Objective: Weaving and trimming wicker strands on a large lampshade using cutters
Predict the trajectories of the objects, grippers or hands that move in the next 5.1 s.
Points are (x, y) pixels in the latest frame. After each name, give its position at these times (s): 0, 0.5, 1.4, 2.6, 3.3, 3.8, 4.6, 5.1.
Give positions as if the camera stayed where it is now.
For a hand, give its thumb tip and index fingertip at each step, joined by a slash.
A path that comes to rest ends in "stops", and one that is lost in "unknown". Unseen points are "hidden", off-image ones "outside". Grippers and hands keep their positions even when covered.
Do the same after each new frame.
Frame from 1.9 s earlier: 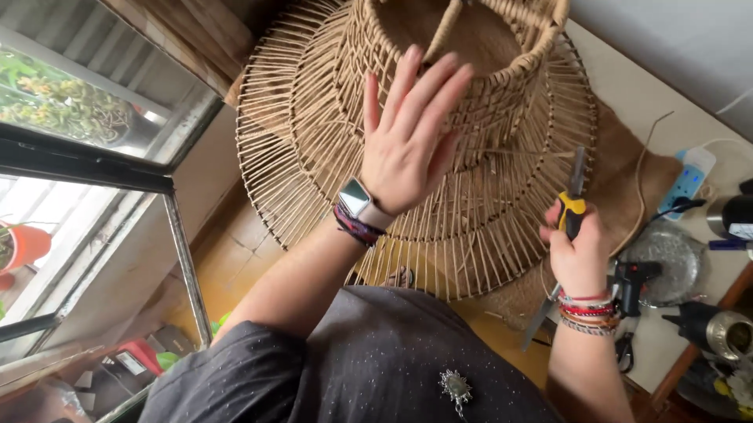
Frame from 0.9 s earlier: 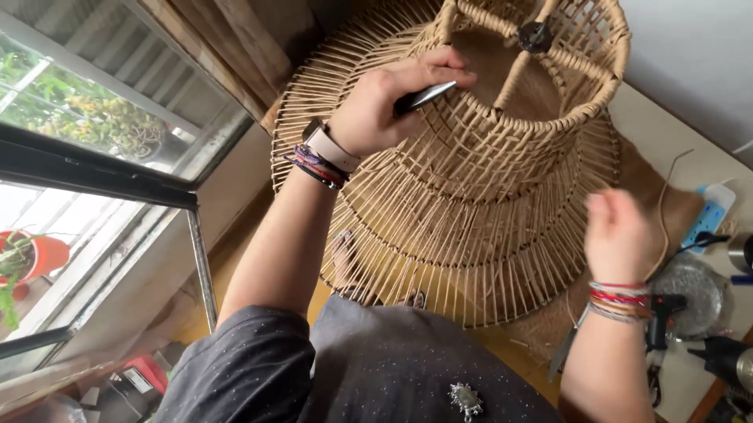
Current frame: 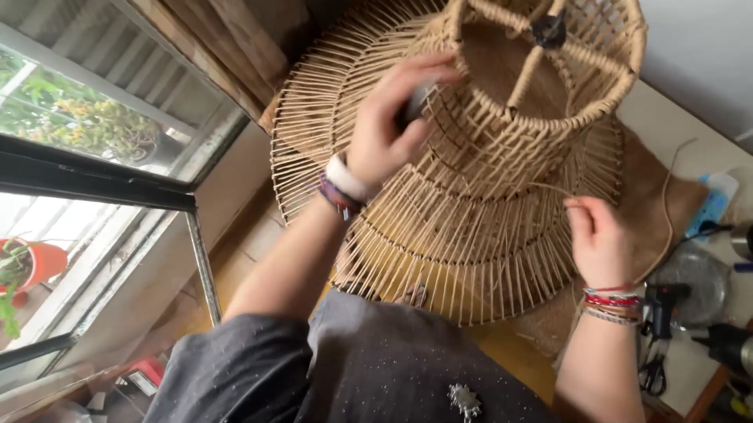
yellow and black pliers: (414, 103) (397, 204) (383, 101) (378, 143) (410, 165) (411, 178) (438, 187) (412, 210)
loose wicker strand: (551, 188) (553, 188) (568, 177) (569, 168) (533, 190) (530, 186) (543, 205) (528, 187)
left hand: (421, 119)/(448, 80) (421, 166)/(424, 158) (418, 129)/(415, 123) (416, 136)/(437, 144) (457, 161)/(446, 172) (458, 186)/(454, 181) (474, 186)/(468, 187) (412, 179)/(417, 139)
right hand: (577, 205)/(570, 201) (538, 182)/(552, 179) (470, 176)/(471, 175) (508, 190)/(509, 182) (540, 193)/(545, 192) (542, 190)/(541, 191) (544, 179)/(536, 192) (522, 187)/(537, 195)

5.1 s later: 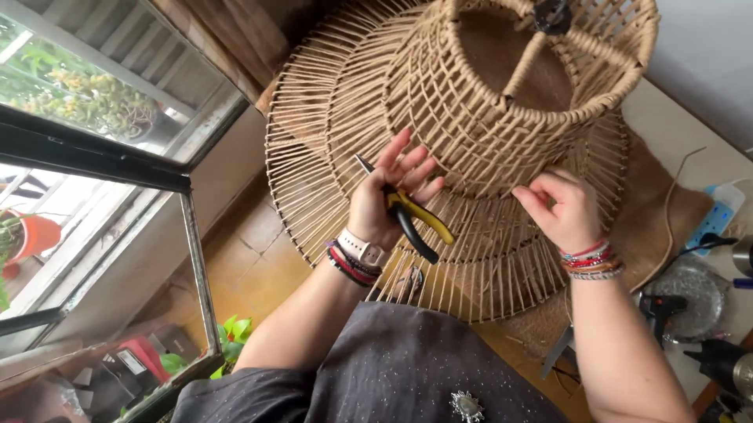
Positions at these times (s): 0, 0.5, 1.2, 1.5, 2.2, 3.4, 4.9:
large wicker lampshade: (465, 139) (465, 139) (465, 139) (465, 139) (465, 139) (457, 134) (456, 110)
yellow and black pliers: (400, 204) (410, 194) (445, 235) (447, 230) (393, 183) (388, 207) (368, 83)
loose wicker strand: (524, 188) (535, 184) (537, 181) (538, 174) (534, 173) (552, 184) (449, 163)
left hand: (401, 172)/(410, 131) (415, 172)/(423, 120) (447, 215)/(454, 164) (450, 213)/(458, 158) (410, 161)/(439, 142) (387, 201)/(386, 169) (387, 84)/(405, 42)
right hand: (517, 188)/(532, 198) (540, 185)/(560, 205) (533, 172)/(556, 192) (536, 169)/(556, 191) (540, 169)/(543, 170) (530, 131)/(560, 105) (454, 183)/(448, 186)

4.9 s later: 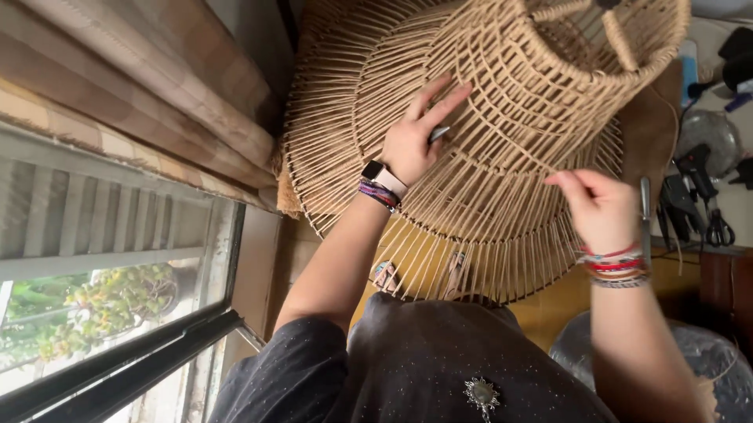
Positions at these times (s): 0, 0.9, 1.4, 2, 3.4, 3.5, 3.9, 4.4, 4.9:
yellow and black pliers: (433, 136) (496, 251) (443, 254) (553, 222) (557, 218) (554, 218) (550, 201) (585, 203) (572, 188)
loose wicker strand: (529, 159) (503, 200) (498, 185) (498, 159) (527, 178) (524, 177) (509, 152) (475, 145) (486, 147)
left hand: (442, 127)/(464, 88) (505, 252)/(507, 235) (476, 217)/(486, 223) (476, 184)/(473, 168) (536, 185)/(529, 179) (526, 185)/(516, 184) (519, 176)/(510, 181) (575, 181)/(563, 179) (550, 172)/(542, 177)
right hand: (561, 173)/(551, 178) (521, 239)/(523, 234) (528, 244)/(530, 233) (546, 258)/(527, 243) (565, 242)/(563, 218) (558, 243)/(552, 219) (568, 227)/(537, 222) (592, 223)/(587, 203) (596, 209)/(562, 210)

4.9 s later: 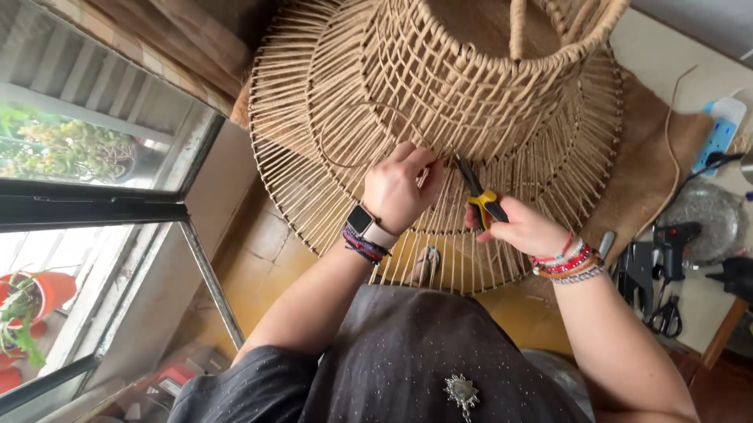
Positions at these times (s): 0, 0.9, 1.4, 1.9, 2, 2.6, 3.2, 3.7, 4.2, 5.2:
large wicker lampshade: (445, 103) (445, 103) (445, 103) (445, 103) (445, 103) (445, 103) (470, 107) (471, 105) (460, 117) (439, 105)
yellow and black pliers: (482, 197) (529, 209) (515, 191) (508, 180) (527, 179) (540, 179) (579, 169) (529, 214) (427, 60) (391, 190)
loose wicker strand: (371, 108) (389, 143) (384, 122) (384, 117) (387, 113) (410, 133) (531, 138) (595, 131) (528, 139) (520, 142)
left hand: (443, 165)/(433, 167) (482, 177)/(476, 174) (465, 168)/(457, 171) (470, 165)/(463, 164) (471, 166)/(461, 163) (497, 166)/(486, 169) (552, 86)/(533, 2) (544, 214)/(548, 188) (421, 75)/(466, 22) (392, 167)/(398, 129)
right hand: (496, 228)/(464, 216) (536, 235)/(533, 217) (538, 220)/(499, 205) (525, 204)/(504, 188) (543, 202)/(538, 173) (558, 205)/(524, 188) (580, 186)/(588, 171) (532, 232)/(535, 201) (546, 137)/(560, 141) (522, 138)/(535, 144)

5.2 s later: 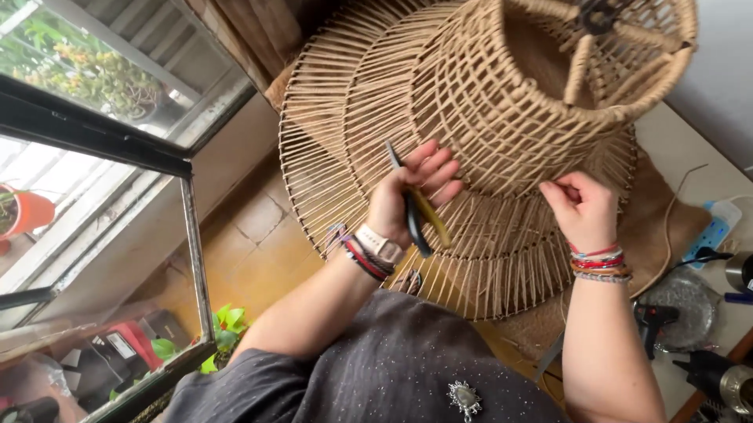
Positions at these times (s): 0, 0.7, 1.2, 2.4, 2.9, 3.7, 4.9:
large wicker lampshade: (482, 135) (482, 135) (482, 135) (477, 133) (487, 93) (472, 137) (472, 137)
yellow and black pliers: (413, 197) (425, 176) (447, 221) (373, 212) (362, 105) (336, 61) (373, 203)
loose wicker strand: (544, 186) (556, 178) (554, 179) (548, 173) (548, 173) (548, 173) (424, 136)
left hand: (421, 176)/(436, 142) (433, 168)/(446, 120) (456, 206)/(469, 165) (391, 195)/(384, 164) (384, 92)/(394, 58) (351, 60)/(364, 35) (390, 204)/(421, 157)
right hand: (545, 184)/(555, 193) (559, 177)/(580, 199) (555, 174)/(581, 198) (577, 143)/(619, 104) (508, 22)/(580, 42) (414, 167)/(435, 158) (365, 257)/(397, 224)

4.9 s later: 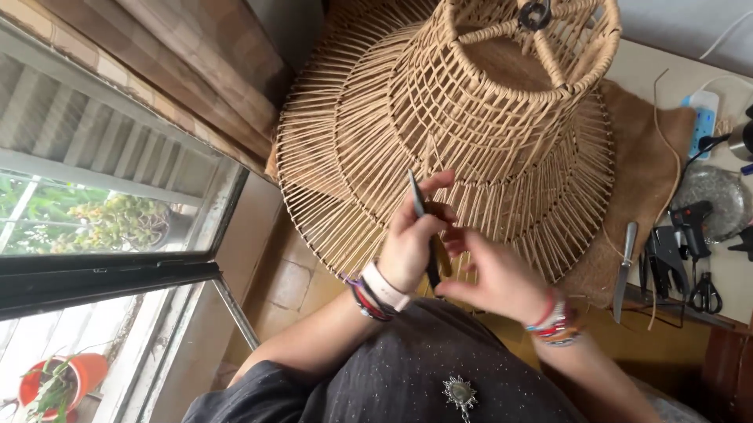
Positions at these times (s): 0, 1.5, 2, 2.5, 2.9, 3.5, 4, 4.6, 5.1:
yellow and black pliers: (428, 229) (451, 201) (497, 231) (478, 205) (524, 223) (506, 199) (551, 205) (537, 185) (639, 186)
loose wicker strand: (431, 155) (421, 168) (464, 197) (439, 179) (481, 192) (457, 180) (481, 186) (482, 182) (555, 156)
left hand: (444, 224)/(451, 175) (417, 160)/(416, 159) (465, 187)/(455, 183) (453, 176)/(442, 174) (492, 189)/(482, 185) (480, 179)/(466, 180) (507, 186)/(497, 190) (516, 176)/(506, 166) (556, 124)/(553, 80)
right hand: (437, 278)/(448, 238) (447, 234)/(435, 227) (492, 257)/(493, 242) (486, 237)/(481, 228) (529, 251)/(523, 230) (524, 227)/(507, 223) (568, 231)/(549, 223) (554, 204)/(539, 198) (635, 210)/(628, 192)

